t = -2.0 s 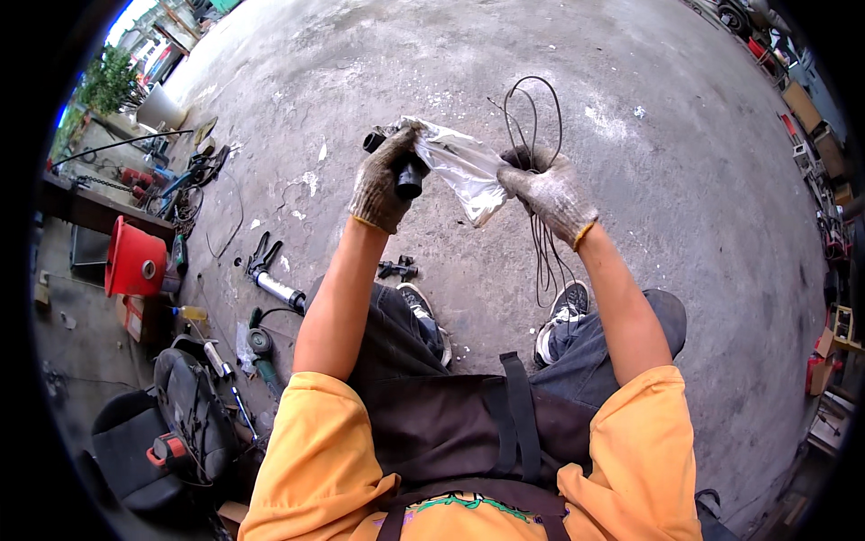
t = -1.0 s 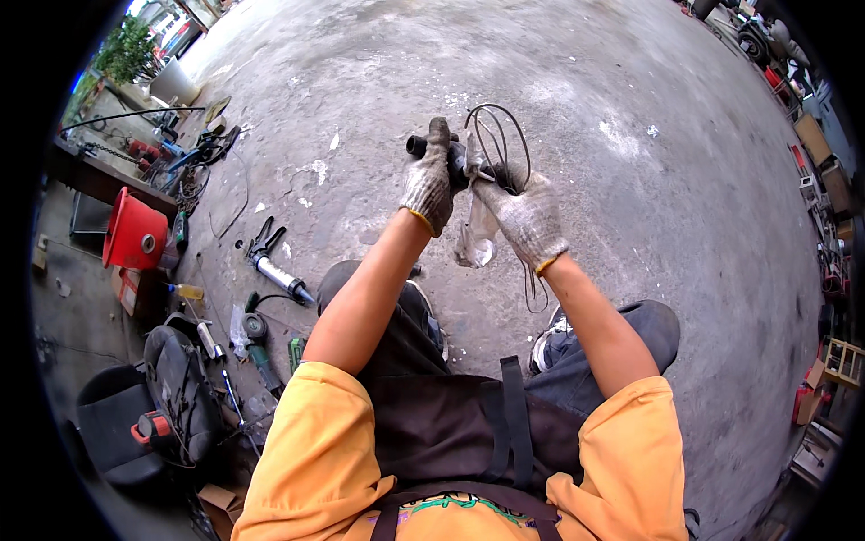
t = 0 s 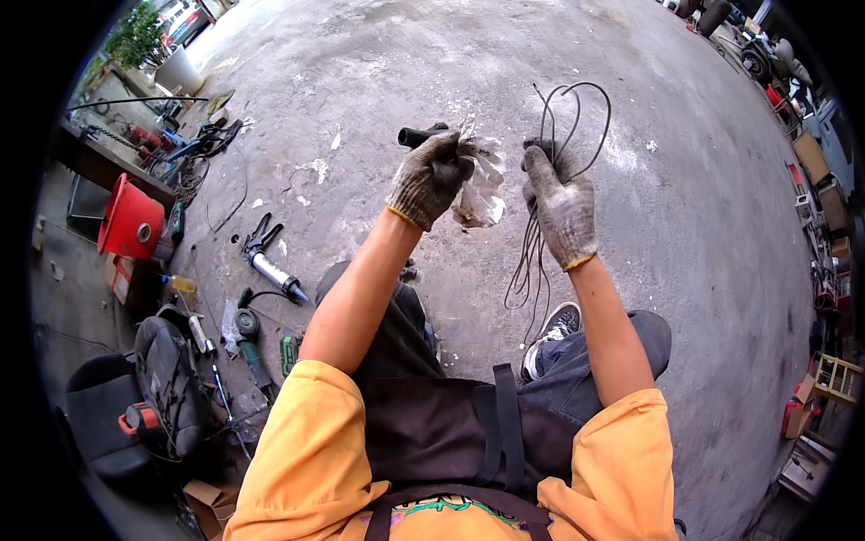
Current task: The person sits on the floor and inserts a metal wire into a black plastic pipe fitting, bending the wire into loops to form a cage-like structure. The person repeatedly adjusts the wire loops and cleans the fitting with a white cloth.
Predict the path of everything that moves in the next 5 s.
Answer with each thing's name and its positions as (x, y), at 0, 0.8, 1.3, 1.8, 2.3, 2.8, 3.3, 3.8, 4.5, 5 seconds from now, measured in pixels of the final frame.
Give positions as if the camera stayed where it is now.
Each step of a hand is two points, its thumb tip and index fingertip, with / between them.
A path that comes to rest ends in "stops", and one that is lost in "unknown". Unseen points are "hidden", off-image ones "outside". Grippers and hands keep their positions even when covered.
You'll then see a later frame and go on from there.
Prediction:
black plastic pipe fitting: (432, 141) (434, 129) (410, 127) (413, 123) (436, 126) (414, 124) (414, 120) (444, 131) (448, 134) (448, 139)
looped metal wire: (550, 183) (506, 212) (503, 206) (521, 201) (513, 199) (523, 191) (514, 193) (505, 191) (518, 200) (509, 198)
white cloth: (478, 183) (496, 155) (479, 136) (481, 129) (501, 138) (468, 121) (478, 121) (515, 143) (504, 124) (513, 146)
left hand: (451, 135)/(456, 132) (451, 132)/(458, 122) (427, 117)/(434, 118) (440, 121)/(437, 106) (448, 123)/(454, 109) (417, 111)/(430, 108) (417, 109)/(433, 104) (454, 123)/(466, 120) (460, 118)/(450, 112) (466, 128)/(474, 130)
right hand: (524, 158)/(521, 157) (484, 188)/(474, 214) (485, 183)/(473, 193) (502, 184)/(492, 201) (495, 182)/(487, 192) (506, 179)/(501, 197) (502, 184)/(498, 203) (487, 180)/(486, 193) (502, 180)/(494, 197) (493, 175)/(486, 195)

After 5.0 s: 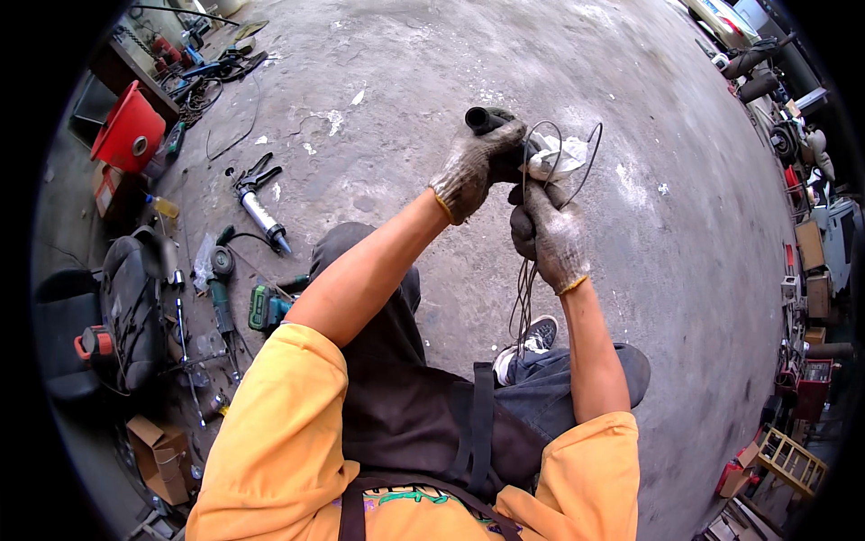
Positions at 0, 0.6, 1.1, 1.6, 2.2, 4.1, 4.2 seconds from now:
black plastic pipe fitting: (493, 130) (459, 118) (440, 102) (464, 104) (478, 122) (475, 113) (478, 113)
looped metal wire: (538, 206) (559, 201) (595, 211) (583, 205) (598, 231) (544, 200) (546, 200)
white cloth: (556, 157) (512, 131) (499, 102) (524, 105) (523, 135) stops
left hand: (516, 125)/(521, 129) (472, 102)/(479, 113) (450, 85)/(451, 87) (481, 87)/(484, 88) (508, 109)/(512, 122) (489, 92)/(504, 106) (493, 94)/(507, 109)
right hand: (529, 179)/(516, 196) (560, 182)/(549, 171) (588, 182)/(580, 179) (569, 177)/(567, 176) (629, 173)/(620, 183) (528, 182)/(527, 186) (528, 182)/(528, 185)

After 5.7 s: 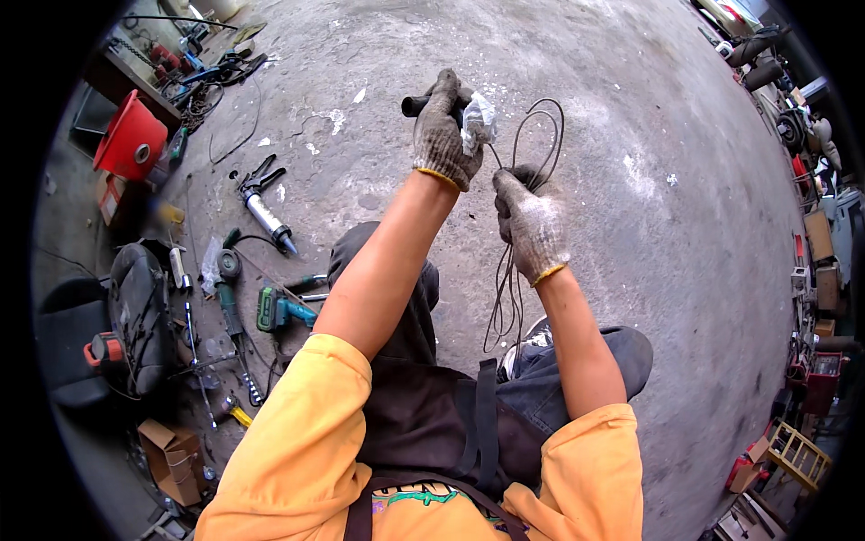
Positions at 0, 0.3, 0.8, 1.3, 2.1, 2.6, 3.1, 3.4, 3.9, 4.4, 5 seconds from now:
black plastic pipe fitting: (435, 105) (451, 107) (448, 105) (384, 101) (435, 114) (488, 117) (482, 118) (486, 121) (484, 136) (476, 132) (470, 137)
looped metal wire: (520, 196) (525, 204) (522, 195) (557, 192) (522, 201) (541, 216) (536, 210) (537, 218) stops
white cloth: (477, 122) (500, 135) (497, 126) (434, 93) (499, 141) hidden hidden hidden hidden hidden hidden
left hand: (446, 72)/(455, 88) (465, 72)/(476, 90) (462, 70)/(479, 86) (371, 68)/(398, 74) (453, 69)/(457, 86) (497, 86)/(501, 107) (497, 90)/(501, 110) (505, 95)/(507, 114) (497, 104)/(493, 125) (489, 97)/(483, 115) (492, 108)/(491, 125)
right hand: (498, 176)/(499, 183) (507, 175)/(510, 180) (502, 161)/(499, 167) (547, 172)/(537, 184) (516, 172)/(510, 201) (533, 182)/(530, 204) (525, 176)/(523, 205) (523, 184)/(524, 208) (525, 184)/(529, 212) (524, 188)/(520, 216) (523, 191)/(525, 218)

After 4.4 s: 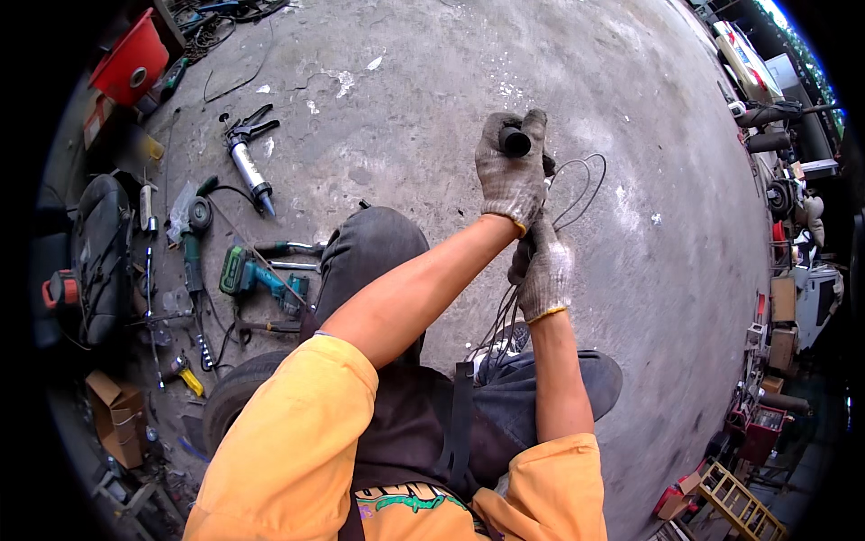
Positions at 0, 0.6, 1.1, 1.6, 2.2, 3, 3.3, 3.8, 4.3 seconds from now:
black plastic pipe fitting: (515, 142) (506, 145) (502, 138) (478, 134) (515, 158) (498, 140) (473, 132) (520, 157) (538, 165)
looped metal wire: (543, 241) (545, 243) (543, 239) (581, 242) (552, 200) (587, 239) (619, 260) (571, 238) (625, 253)
white cloth: hidden hidden hidden (508, 166) (539, 191) (540, 196) (585, 206) (549, 191) (592, 218)
left hand: (540, 113)/(527, 127) (538, 124)/(531, 140) (537, 123)/(529, 137) (484, 95)/(490, 115) (528, 140)/(531, 151) (510, 117)/(510, 131) (479, 107)/(487, 124) (529, 124)/(552, 157) (553, 176)/(553, 161)
right hand: (542, 208)/(531, 235) (539, 210)/(534, 236) (540, 205)/(531, 231) (565, 211)/(557, 219) (540, 191)/(539, 191) (557, 219)/(555, 221) (599, 238)/(595, 246) (551, 216)/(545, 213) (611, 232)/(601, 230)

